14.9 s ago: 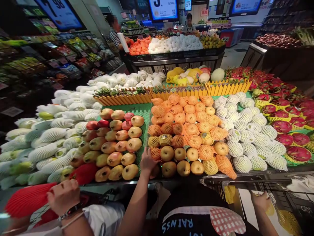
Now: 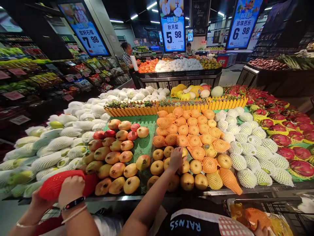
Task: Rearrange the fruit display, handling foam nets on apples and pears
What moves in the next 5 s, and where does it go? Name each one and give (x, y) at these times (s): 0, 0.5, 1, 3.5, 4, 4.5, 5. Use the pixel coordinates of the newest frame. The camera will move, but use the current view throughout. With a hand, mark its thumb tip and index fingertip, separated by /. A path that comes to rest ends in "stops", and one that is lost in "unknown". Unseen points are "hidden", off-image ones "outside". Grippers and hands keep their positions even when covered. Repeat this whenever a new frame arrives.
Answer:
round yellow pear: hidden hidden hidden (193, 166) (194, 154) stops
left hand: (185, 157)/(184, 150) (163, 175)/(165, 170) (169, 180)/(171, 173) (195, 158)/(202, 165) (177, 170)/(191, 184) (163, 182)/(166, 183) (176, 190)/(171, 174)

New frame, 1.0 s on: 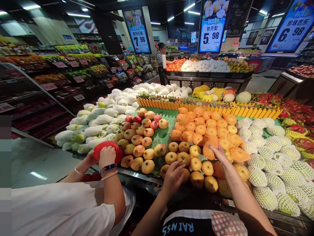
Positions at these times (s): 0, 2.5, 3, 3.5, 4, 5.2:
round yellow pear: hidden (206, 166) (208, 155) stops
left hand: (183, 171)/(186, 166) (210, 159)/(216, 168) (191, 165)/(202, 183) (177, 172)/(178, 175) (185, 184)/(183, 168) (163, 169)/(154, 159)
right hand: (207, 144)/(209, 143) (234, 195)/(242, 180) (204, 160)/(210, 151) (200, 156)/(209, 147) (208, 190)/(212, 173) (188, 161)/(186, 162)

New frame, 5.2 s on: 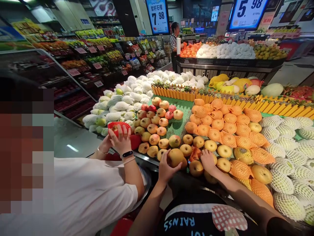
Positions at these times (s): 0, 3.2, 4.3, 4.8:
round brownish pear: (175, 157) (198, 154) stops
bunch of orange and yellow foam nets: (195, 154) (213, 156) (215, 177) (241, 186)
left hand: (180, 162)/(171, 151) (202, 160)/(198, 148) (200, 162)/(198, 150) (204, 166)/(202, 155)
right hand: (203, 156)/(201, 157) (207, 143)/(211, 142) (208, 165)/(214, 157) (225, 166)/(229, 165)

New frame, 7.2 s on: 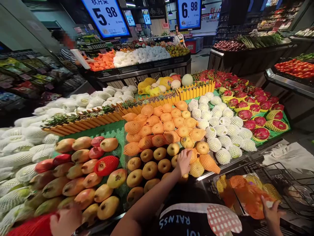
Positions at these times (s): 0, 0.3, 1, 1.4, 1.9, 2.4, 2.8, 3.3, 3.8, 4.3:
orange foam net: (193, 155) (193, 155) (188, 161) (189, 163) (169, 160) (154, 166) (141, 171) (139, 173) (140, 175) (140, 177)
large golden pear: (193, 155) (192, 156) (187, 162) (186, 163) (191, 171) (194, 163) (188, 158) (186, 156) stops
left hand: (187, 165)/(192, 151) (188, 164)/(191, 149) (189, 171)/(185, 156) (187, 171)/(186, 155) (159, 158)/(161, 157) unknown

